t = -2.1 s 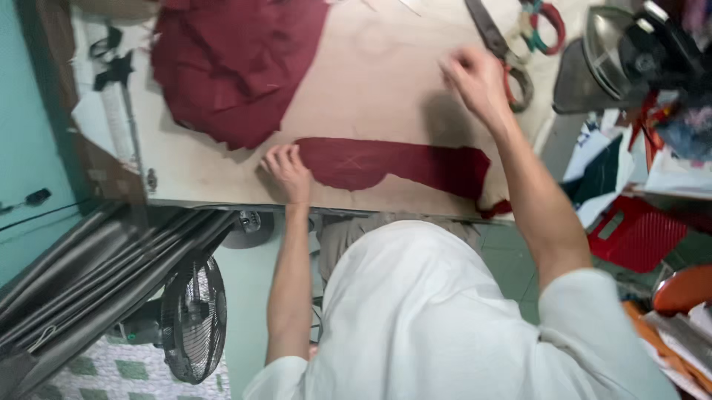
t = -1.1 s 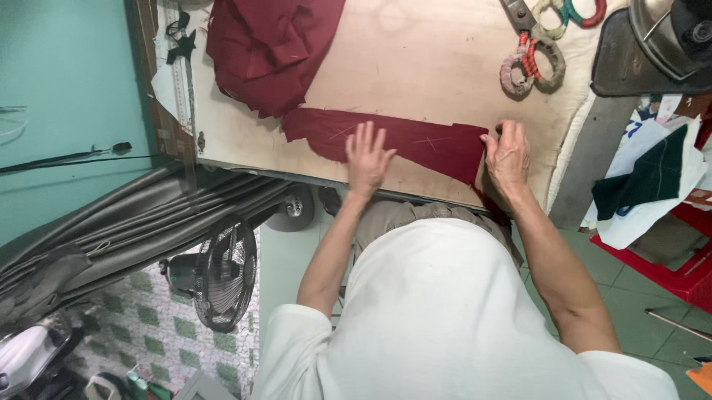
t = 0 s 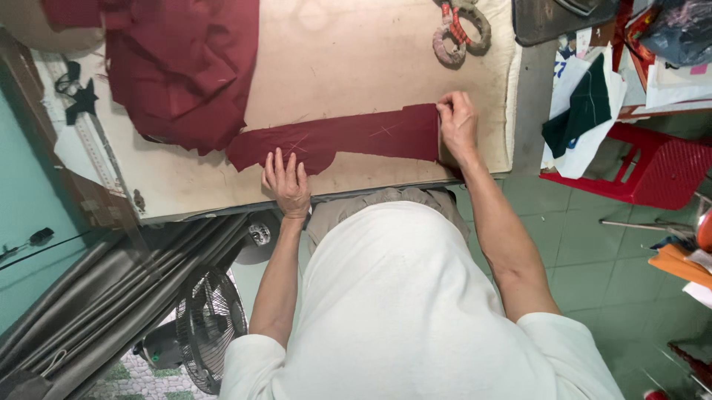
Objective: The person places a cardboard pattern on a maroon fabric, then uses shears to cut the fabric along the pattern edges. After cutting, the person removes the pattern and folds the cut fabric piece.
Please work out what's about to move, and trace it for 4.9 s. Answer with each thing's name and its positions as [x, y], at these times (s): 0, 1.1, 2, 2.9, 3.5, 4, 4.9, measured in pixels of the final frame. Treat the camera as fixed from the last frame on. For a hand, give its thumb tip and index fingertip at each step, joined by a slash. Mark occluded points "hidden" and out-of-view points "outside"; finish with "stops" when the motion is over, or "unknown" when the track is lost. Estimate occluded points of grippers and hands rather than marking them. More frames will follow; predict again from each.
long maroon fabric strip: [339, 137] [369, 122] [421, 202] [354, 143] [374, 145] stops
left hand: [300, 163]/[294, 154] [268, 131]/[262, 127] [233, 157]/[227, 155] [266, 130]/[262, 123] [330, 185]/[324, 175] [368, 201]/[365, 191] [391, 156]/[381, 143]
right hand: [439, 104]/[441, 102] [441, 97]/[441, 88] [540, 101]/[535, 99] [444, 113]/[448, 111] outside unknown

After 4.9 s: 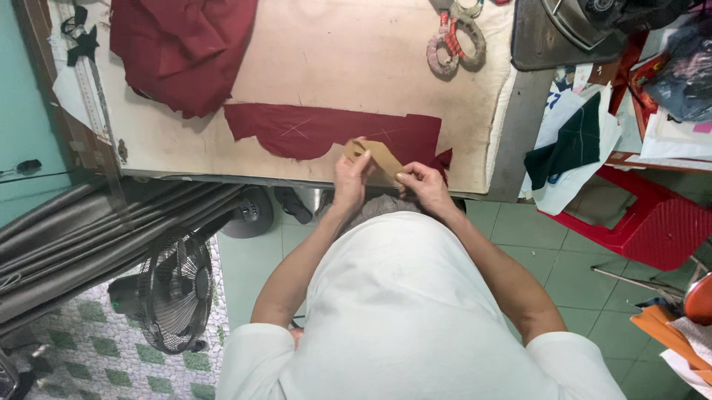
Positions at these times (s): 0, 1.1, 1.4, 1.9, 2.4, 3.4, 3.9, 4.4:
tan cardboard pattern: [379, 157] [388, 177] [396, 187] [396, 147] [395, 139] stops
left hand: [368, 153]/[362, 138] [370, 172]/[373, 166] [382, 189]/[393, 185] [361, 135]/[361, 135] [361, 123]/[356, 125] [363, 123]/[355, 124] [360, 125]/[353, 122] [357, 125]/[351, 124]
right hand: [391, 180]/[393, 176] [405, 181]/[409, 171] [382, 197]/[381, 189] [416, 147]/[419, 143] [424, 137]/[429, 138] [437, 162]/[446, 156] [433, 131]/[435, 129] [426, 123]/[431, 126]

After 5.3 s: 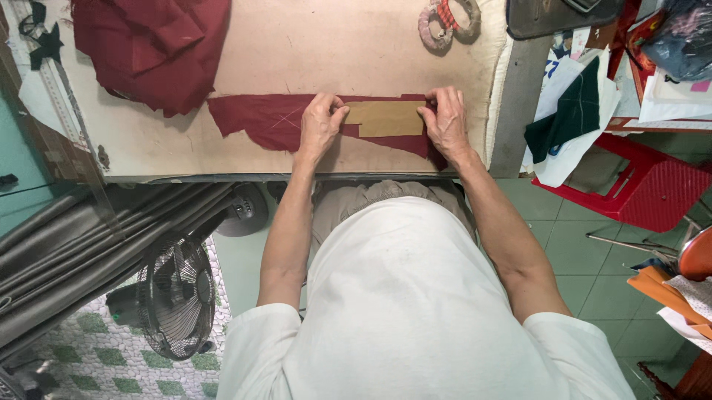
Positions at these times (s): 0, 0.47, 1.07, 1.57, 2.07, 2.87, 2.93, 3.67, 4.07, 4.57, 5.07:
shears with pinkish-grey wrapped handles: [443, 9] [443, 9] [443, 9] [450, 3] outside [517, 137] [521, 139] [490, 138] [486, 139] [484, 138] [476, 140]
left hand: [348, 109]/[342, 109] [347, 110]/[342, 107] [350, 109]/[347, 104] [436, 179]/[453, 164] [444, 163]/[440, 155] [426, 159]/[421, 152] stops
right hand: [418, 107]/[427, 97] [419, 108]/[428, 98] [466, 71]/[466, 68] [443, 36]/[442, 20] [440, 30]/[449, 7] [541, 144]/[549, 155] [545, 146]/[556, 154] [517, 147]/[525, 152] [516, 147]/[523, 155] [511, 146]/[519, 153] [511, 143]/[521, 151]

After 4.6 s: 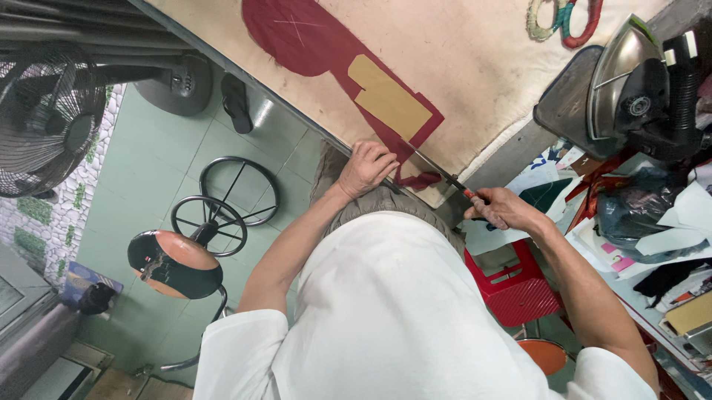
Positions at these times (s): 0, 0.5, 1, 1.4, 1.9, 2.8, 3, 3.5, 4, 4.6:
shears with pinkish-grey wrapped handles: [456, 183] [452, 180] [443, 173] [432, 164] [422, 158] [407, 148] [409, 152] [499, 179] [508, 211] [372, 214]
pointed maroon fabric scrap: hidden hidden hidden hidden hidden hidden hidden [400, 158] [500, 165] [487, 154]
left hand: [397, 164]/[395, 158] [396, 165]/[395, 158] [397, 165]/[395, 158] [396, 165]/[394, 157] [395, 165]/[393, 158] [395, 167]/[394, 157] [399, 176]/[398, 163] [410, 179]/[422, 170] [495, 172]/[503, 166] [392, 118]/[402, 112]
right hand: [468, 204]/[469, 213] [471, 202]/[473, 213] [458, 194]/[461, 207] [446, 186]/[454, 199] [438, 178]/[447, 194] [423, 163]/[428, 181] [424, 173]/[435, 188] [500, 199]/[500, 211] [469, 235]/[466, 243] [352, 233]/[345, 238]

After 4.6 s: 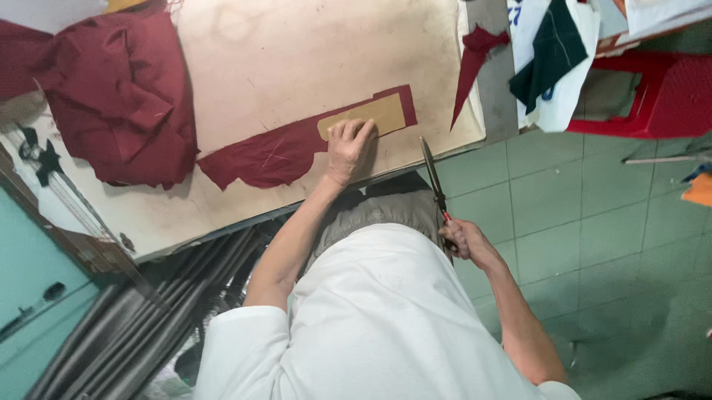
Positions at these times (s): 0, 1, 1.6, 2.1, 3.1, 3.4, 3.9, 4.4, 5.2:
shears with pinkish-grey wrapped handles: [441, 200] [423, 179] [419, 166] [418, 161] [468, 99] [470, 90] [482, 83] [450, 137] [367, 207]
left hand: [375, 135]/[374, 125] [374, 136]/[372, 121] [373, 136]/[372, 121] [371, 136]/[370, 122] [393, 163]/[385, 153] [391, 162]/[385, 153] [382, 152]/[375, 145] [303, 164]/[300, 158] [277, 159]/[274, 149]
right hand: [445, 226]/[444, 234] [418, 200]/[415, 208] [412, 192]/[412, 198] [410, 185]/[410, 191] [497, 95]/[491, 118] [495, 85]/[497, 91] [512, 71]/[519, 80] [477, 143]/[483, 152] [371, 233]/[377, 241]

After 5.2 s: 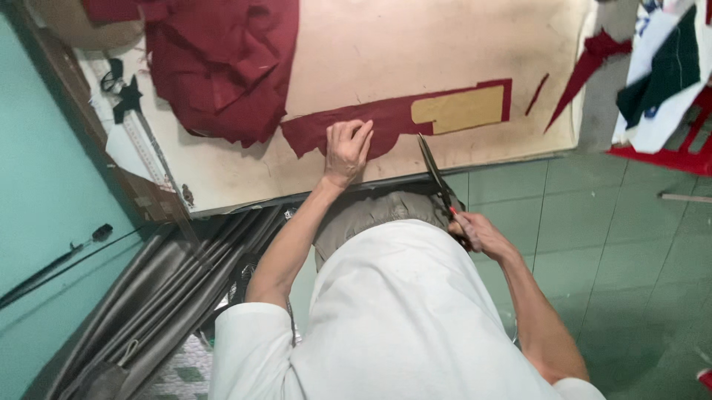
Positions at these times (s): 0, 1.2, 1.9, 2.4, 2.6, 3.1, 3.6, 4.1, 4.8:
shears with pinkish-grey wrapped handles: [446, 197] [450, 192] [452, 180] [451, 180] [453, 180] [454, 176] [452, 175] [450, 178] [414, 178]
left hand: [372, 134]/[372, 123] [388, 124]/[384, 109] stops
right hand: [447, 224]/[452, 232] [448, 218]/[455, 228] [456, 199]/[464, 211] [451, 206]/[463, 211] [454, 209]/[466, 212] [452, 206]/[467, 209] [452, 203]/[467, 208] [452, 200]/[464, 209] [414, 200]/[409, 211]

